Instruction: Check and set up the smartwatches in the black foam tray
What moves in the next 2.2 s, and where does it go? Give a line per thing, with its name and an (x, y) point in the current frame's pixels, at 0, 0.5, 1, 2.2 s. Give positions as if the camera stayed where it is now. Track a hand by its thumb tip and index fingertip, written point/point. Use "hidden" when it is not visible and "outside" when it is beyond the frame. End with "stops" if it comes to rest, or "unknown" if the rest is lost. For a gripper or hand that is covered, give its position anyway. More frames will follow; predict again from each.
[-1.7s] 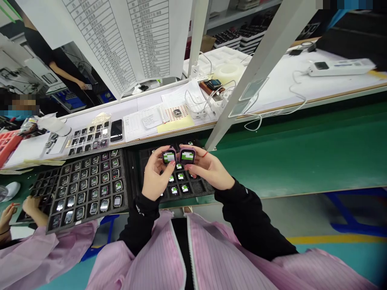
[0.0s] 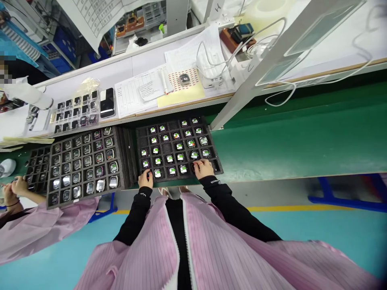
black smartwatch: (158, 172) (158, 172) (160, 173) (169, 154)
black smartwatch: (183, 169) (183, 169) (182, 169) (187, 154)
left hand: (150, 174)/(149, 171) (159, 178)/(154, 169) (161, 179)/(158, 168) (168, 152)/(167, 145)
right hand: (195, 164)/(193, 164) (184, 165)/(184, 166) (182, 166)/(182, 167) (185, 150)/(180, 146)

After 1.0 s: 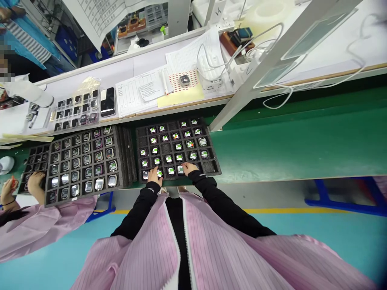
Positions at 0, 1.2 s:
black smartwatch: (158, 172) (168, 153)
black smartwatch: (181, 169) (185, 153)
left hand: (160, 178)/(157, 167) (167, 151)/(166, 144)
right hand: (181, 166)/(181, 167) (184, 150)/(179, 145)

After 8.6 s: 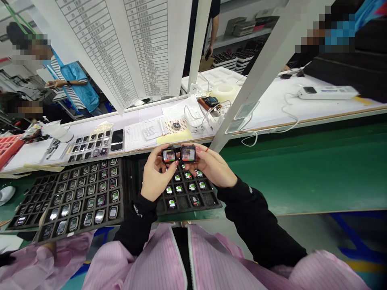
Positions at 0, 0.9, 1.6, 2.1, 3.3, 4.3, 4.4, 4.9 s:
black smartwatch: (169, 155) (172, 157) (172, 160) (172, 159) (170, 166) (162, 202) stops
black smartwatch: (188, 154) (189, 156) (189, 159) (187, 158) (183, 164) (184, 200) stops
left hand: (179, 162)/(169, 146) (180, 163)/(172, 149) (178, 162)/(172, 151) (179, 163)/(172, 151) (178, 170)/(171, 159) (167, 208)/(161, 195) (171, 208)/(166, 196) (177, 212)/(175, 199)
right hand: (193, 150)/(180, 145) (186, 163)/(181, 148) (190, 163)/(181, 150) (188, 160)/(180, 150) (183, 170)/(177, 159) (200, 192)/(198, 187) (207, 187)/(204, 184) (205, 182)/(204, 184)

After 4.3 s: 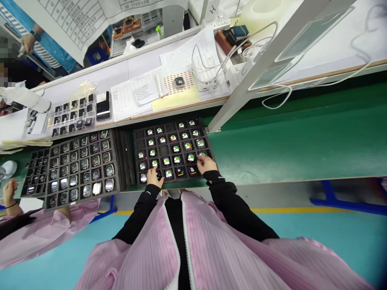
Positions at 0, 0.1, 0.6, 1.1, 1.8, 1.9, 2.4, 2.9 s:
purple smartwatch: (169, 173) (169, 173) (171, 174) (172, 166) (164, 160) (165, 159) (167, 162) (164, 165)
purple smartwatch: (202, 155) (202, 155) (202, 156) (196, 155) (179, 154) (181, 153) stops
left hand: (163, 178)/(157, 167) (167, 178)/(162, 167) (173, 181)/(171, 170) (175, 173)/(170, 162) (163, 158)/(163, 152) (164, 160)/(163, 152) (168, 161)/(167, 153) (168, 164)/(166, 155)
right hand: (198, 162)/(195, 158) (205, 158)/(203, 154) (204, 152)/(203, 154) unknown

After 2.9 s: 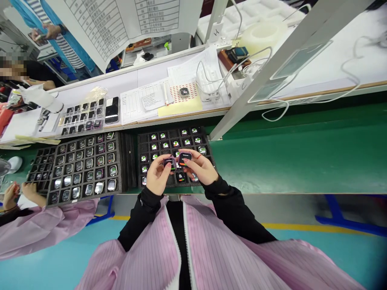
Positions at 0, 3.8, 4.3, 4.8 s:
purple smartwatch: (169, 163) hidden hidden (127, 203)
purple smartwatch: (185, 158) hidden hidden (224, 165)

